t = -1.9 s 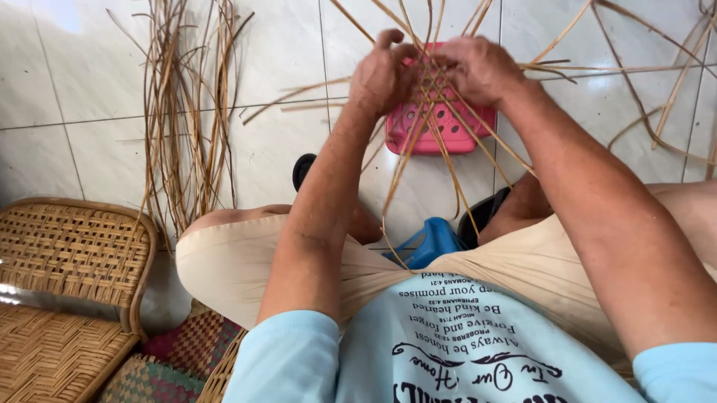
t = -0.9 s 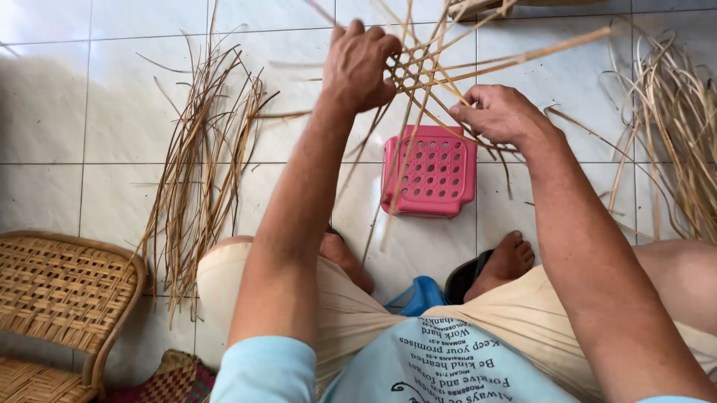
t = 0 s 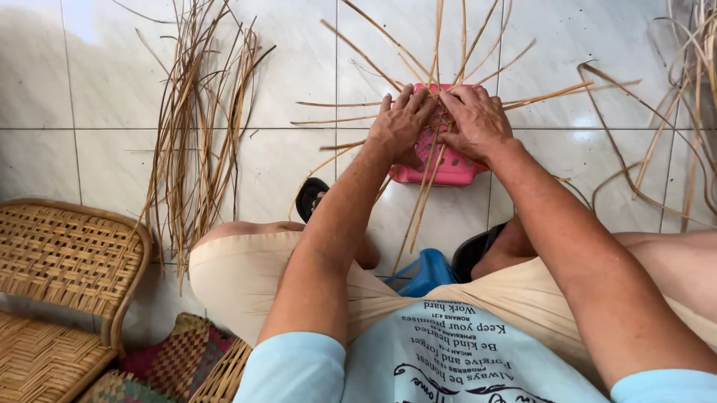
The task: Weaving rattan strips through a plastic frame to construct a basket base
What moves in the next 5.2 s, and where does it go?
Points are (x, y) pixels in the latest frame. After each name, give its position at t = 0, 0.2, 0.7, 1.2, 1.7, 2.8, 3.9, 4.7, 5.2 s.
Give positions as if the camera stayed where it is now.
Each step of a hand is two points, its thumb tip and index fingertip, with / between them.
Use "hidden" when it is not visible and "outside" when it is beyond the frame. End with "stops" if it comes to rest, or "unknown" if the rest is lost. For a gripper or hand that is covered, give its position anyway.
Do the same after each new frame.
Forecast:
long thin rattan strip: hidden hidden hidden hidden (190, 150) (103, 182) (430, 77) (403, 49) (492, 30)
left hand: (423, 170)/(434, 96) (422, 169)/(433, 94) (447, 147)/(448, 106) (193, 105)/(184, 111) (201, 169)/(193, 151) (116, 175)/(127, 169) (429, 79)/(434, 72) (402, 50)/(406, 45) (484, 36)/(483, 45)
right hand: (440, 139)/(441, 94) (439, 138)/(440, 95) (436, 147)/(434, 97) (439, 137)/(443, 94) (441, 133)/(440, 91) (434, 140)/(430, 93) (440, 132)/(449, 89) (435, 144)/(442, 77) (435, 150)/(442, 100)

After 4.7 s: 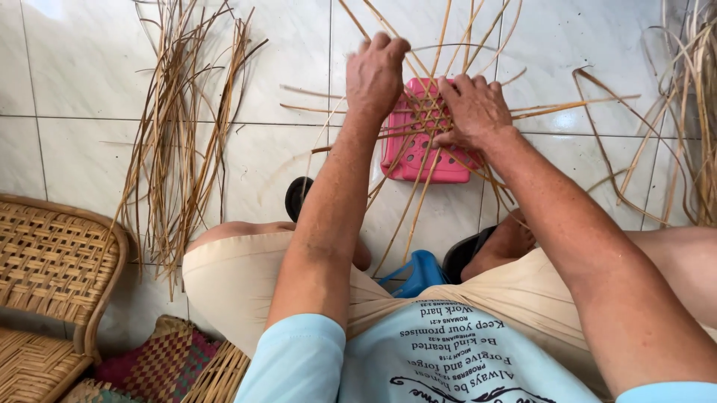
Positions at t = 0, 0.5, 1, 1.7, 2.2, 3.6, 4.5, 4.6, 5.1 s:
woven rattan basket base: (431, 114) (437, 126) (436, 125) (432, 122) (436, 124) (438, 129) stops
long thin rattan strip: (403, 50) (500, 40) (452, 89) (441, 88) (446, 94) (447, 87) (435, 81) (435, 77) (454, 101)
left hand: (402, 51)/(405, 46) (491, 46)/(489, 55) (435, 89)/(436, 92) (420, 86)/(420, 83) (429, 91)/(428, 93) (428, 97)/(430, 99) (427, 87)/(428, 89) (425, 83)/(423, 84) (429, 79)/(437, 87)
right hand: (431, 149)/(441, 80) (431, 155)/(440, 103) (430, 156)/(446, 85) (431, 160)/(446, 92) (432, 160)/(448, 105) (461, 103)/(465, 79) (425, 89)/(433, 97) (434, 80)/(441, 99) (449, 97)/(443, 100)

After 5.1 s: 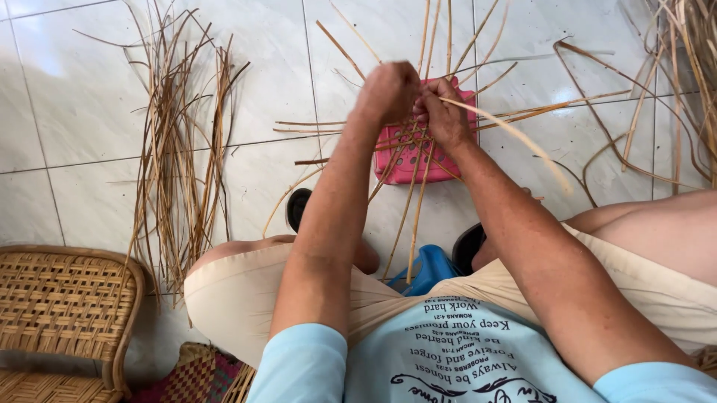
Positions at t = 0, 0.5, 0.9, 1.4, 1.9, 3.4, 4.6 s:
left hand: (403, 78)/(413, 84) (413, 93)/(413, 101) (425, 112)/(420, 97) (429, 120)/(426, 97) (428, 125)/(420, 106) (431, 118)/(415, 103) (413, 113)/(421, 101)
right hand: (427, 92)/(420, 96) (427, 127)/(433, 104) (432, 117)/(430, 99) (432, 116)/(432, 102) (433, 115)/(436, 105) (436, 126)/(431, 105) (439, 123)/(426, 111)

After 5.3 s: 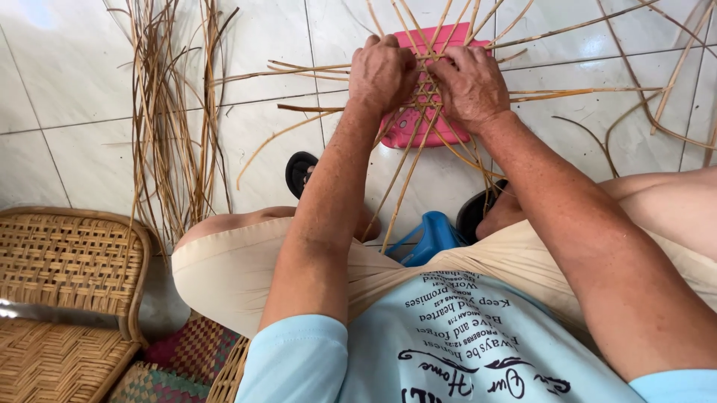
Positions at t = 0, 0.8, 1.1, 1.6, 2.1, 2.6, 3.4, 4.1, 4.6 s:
left hand: (420, 68)/(413, 68) (423, 79)/(421, 66) (422, 77)/(423, 66) (423, 75)/(423, 68) (405, 60)/(399, 60) (424, 54)/(424, 43) (419, 39)/(426, 19) (420, 38)/(431, 38) (447, 42)/(450, 13)
right hand: (440, 77)/(430, 65) (440, 77)/(429, 68) (445, 85)/(426, 52) (442, 82)/(425, 56) (442, 90)/(423, 57) (443, 87)/(427, 63) (443, 93)/(426, 58) (439, 92)/(429, 60) (438, 89)/(427, 66)

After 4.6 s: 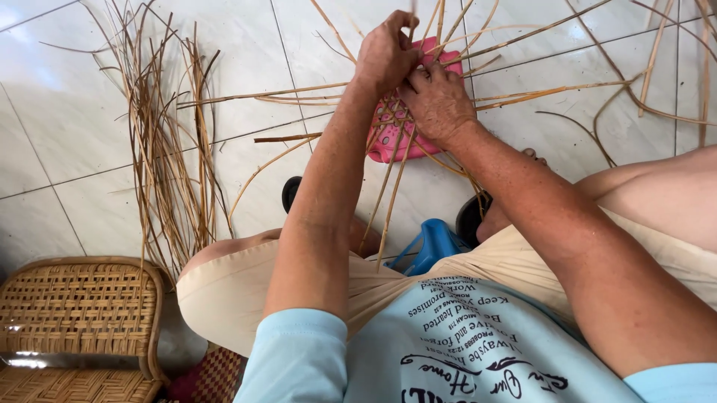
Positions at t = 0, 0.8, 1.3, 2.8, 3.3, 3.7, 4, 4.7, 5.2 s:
woven rattan basket base: (400, 107) (396, 108) (404, 99) (413, 86) (417, 84) (418, 84) (419, 83) (398, 89) (396, 88)
long thin rattan strip: (414, 71) (409, 76) (408, 66) (414, 61) (414, 60) (415, 60) (416, 60) (395, 66) (396, 63)
left hand: (415, 55)/(413, 28) (402, 44)/(383, 11) (399, 89)/(402, 59) (413, 93)/(402, 64) (415, 74)/(405, 69) (411, 69)/(405, 70) (410, 68)/(404, 72) (379, 82)/(373, 63) (380, 96)/(376, 67)
right hand: (413, 101)/(400, 81) (417, 104)/(395, 74) (413, 93)/(404, 66) (432, 73)/(430, 65) (432, 63)/(428, 51) (427, 53)/(432, 59) (427, 60)/(433, 62) (421, 75)/(423, 65) (409, 118)/(409, 98)

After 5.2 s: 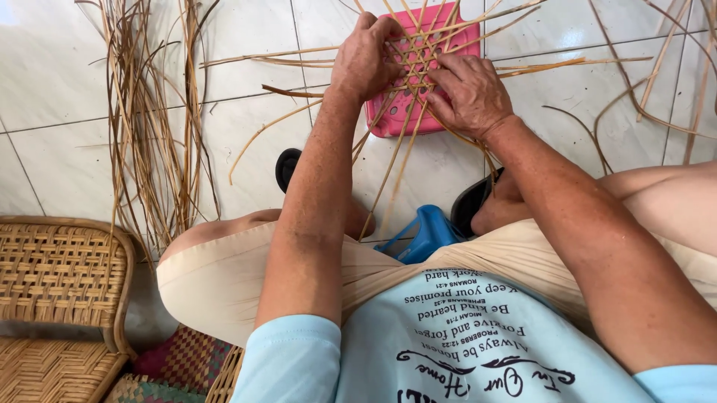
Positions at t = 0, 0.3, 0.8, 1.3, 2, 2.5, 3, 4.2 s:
woven rattan basket base: (418, 63) (421, 61) (416, 57) (419, 63) (424, 60) (427, 62) (425, 52) (421, 47)
left hand: (399, 70)/(399, 38) (400, 69)/(397, 38) (400, 64)/(405, 31) (414, 70)/(417, 27) (418, 71)/(414, 36) (418, 63)/(422, 38) unknown
right hand: (428, 96)/(431, 75) (430, 94)/(432, 73) (420, 80)/(429, 28) (420, 80)/(430, 55) (420, 83)/(426, 25) (420, 85)/(426, 32) (422, 76)/(431, 19) (422, 77)/(431, 19)

